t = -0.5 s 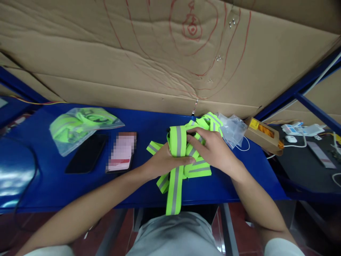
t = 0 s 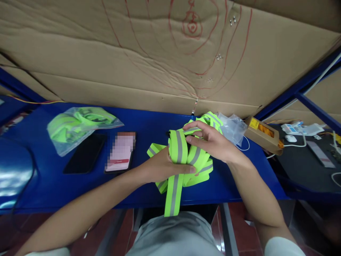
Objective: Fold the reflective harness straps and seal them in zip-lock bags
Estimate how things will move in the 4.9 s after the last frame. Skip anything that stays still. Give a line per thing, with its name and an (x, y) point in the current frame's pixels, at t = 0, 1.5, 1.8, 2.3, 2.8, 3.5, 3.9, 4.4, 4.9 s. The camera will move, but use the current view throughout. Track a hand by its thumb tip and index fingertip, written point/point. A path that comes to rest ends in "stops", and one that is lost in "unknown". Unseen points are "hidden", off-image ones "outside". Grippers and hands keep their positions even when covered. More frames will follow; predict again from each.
neon green reflective harness: (181, 162) (180, 168) (196, 172) (187, 177) (177, 177) (174, 179) (174, 180) (174, 175) (173, 186)
left hand: (198, 172)/(198, 163) (197, 167)/(200, 170) (204, 197)/(220, 194) (198, 175)/(204, 179) (191, 166)/(195, 171) (188, 171)/(192, 167) (185, 169)/(193, 173) (188, 174)/(192, 179) (186, 175)/(193, 180)
right hand: (186, 138)/(183, 132) (181, 162)/(179, 155) (193, 153)/(196, 160) (186, 148)/(183, 147) (178, 167)/(175, 152) (176, 161)/(173, 152) (178, 154)/(183, 163) (187, 145)/(184, 154) (175, 169)/(173, 152)

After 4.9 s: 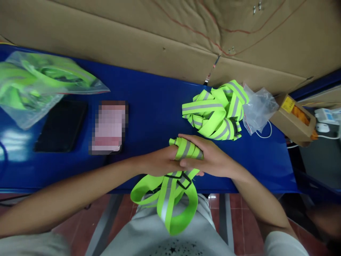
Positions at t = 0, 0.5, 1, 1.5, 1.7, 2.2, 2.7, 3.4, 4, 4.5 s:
neon green reflective harness: (177, 181) (181, 172) (185, 162) (192, 161) (191, 159) (188, 168) (188, 152) (193, 141) (197, 149) (196, 161)
left hand: (195, 169)/(202, 174) (194, 177)/(206, 169) (196, 189)/(194, 179) (195, 186)/(197, 183) (197, 184)/(199, 183) (196, 178)/(200, 166) (200, 170)/(201, 162) (195, 163)/(189, 158) (185, 154)/(207, 153) (190, 174)/(215, 179)
right hand: (180, 160)/(177, 135) (186, 144)/(184, 129) (195, 137)/(194, 125) (195, 134)/(188, 134) (194, 134)/(191, 126) (183, 164)/(183, 133) (185, 146)/(189, 136) (199, 131)/(194, 125) (194, 134)/(185, 136) (187, 137)/(180, 152)

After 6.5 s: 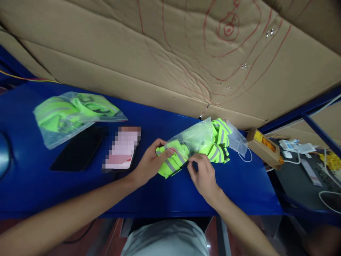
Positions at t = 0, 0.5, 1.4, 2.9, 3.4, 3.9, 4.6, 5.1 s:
neon green reflective harness: (173, 159) (168, 152) (177, 156) (177, 159) (174, 155) (176, 154) (174, 157) (177, 153)
clear zip-lock bag: (191, 139) (187, 138) (177, 127) (170, 129) (165, 124) (166, 127) (168, 129) (163, 128)
left hand: (175, 149)/(167, 150) (166, 144)/(163, 142) (176, 156)/(172, 144) (181, 158)/(179, 148) (179, 155)/(177, 143) (178, 153)/(178, 145) (179, 156)/(179, 148) (183, 158)/(180, 145)
right hand: (191, 164)/(187, 162) (185, 161)/(182, 164) (178, 154)/(178, 148) (180, 158)/(189, 150) (184, 158)/(185, 154) (190, 153)/(187, 150) (173, 167)/(174, 152) (181, 154)/(180, 150)

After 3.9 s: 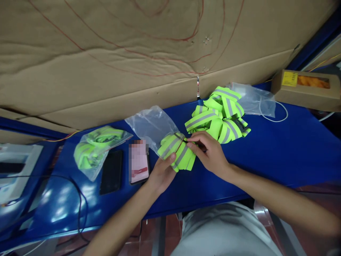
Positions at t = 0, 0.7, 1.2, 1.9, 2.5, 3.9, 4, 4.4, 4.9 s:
neon green reflective harness: (177, 152) (179, 154) (178, 150) (177, 149) (175, 143) (181, 174) (182, 174) (184, 174) (182, 181)
clear zip-lock bag: (155, 130) (160, 130) (154, 132) (156, 132) (157, 132) (179, 169) (180, 168) (183, 170) (181, 177)
left hand: (175, 151)/(179, 140) (180, 153)/(181, 142) (185, 153)/(181, 139) (178, 158)/(184, 144) (180, 154)/(185, 148) (178, 155)/(179, 147) (179, 154)/(181, 145) (181, 154)/(184, 146) (187, 169)/(190, 155)
right hand: (190, 145)/(187, 143) (180, 165)/(179, 148) (180, 151)/(182, 145) (182, 150)/(181, 146) (176, 163)/(182, 148) (187, 176)/(204, 167) (192, 158)/(199, 144) (199, 155)/(202, 152) (206, 166)/(210, 161)

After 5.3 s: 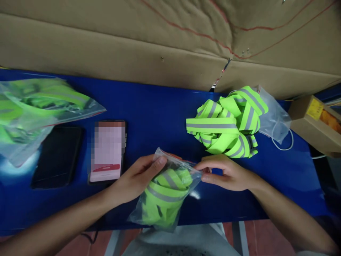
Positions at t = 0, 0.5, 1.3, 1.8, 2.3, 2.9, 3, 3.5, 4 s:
neon green reflective harness: (165, 197) (167, 191) (162, 188) (165, 190) (168, 194) (175, 200) (175, 201) (176, 207) (177, 213)
clear zip-lock bag: (166, 191) (168, 185) (164, 183) (166, 184) (169, 188) (174, 196) (174, 196) (175, 202) (176, 209)
left hand: (168, 158)/(180, 162) (169, 165)/(179, 155) (162, 148)/(173, 153) (162, 152)/(174, 154) (166, 159)/(178, 160) (178, 197)/(184, 160) (179, 198)/(184, 161) (183, 204)/(188, 163) (181, 221)/(188, 164)
right hand: (201, 182)/(194, 176) (200, 176)/(204, 167) (202, 167)/(207, 171) (200, 168)/(203, 169) (201, 172)/(204, 171) (201, 174)/(203, 174) (200, 176)/(203, 175) (199, 181)/(201, 178) (197, 185)/(198, 182)

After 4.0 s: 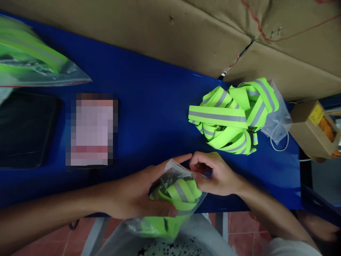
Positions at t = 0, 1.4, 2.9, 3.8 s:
neon green reflective harness: (172, 206) (173, 211) (177, 184) outside
clear zip-lock bag: (170, 201) (172, 208) (178, 181) outside
left hand: (175, 215)/(187, 156) (177, 217)/(182, 152) (174, 180)/(182, 147) unknown
right hand: (194, 178)/(196, 176) (184, 178)/(181, 173) (202, 151)/(200, 161) (212, 151)/(198, 151)

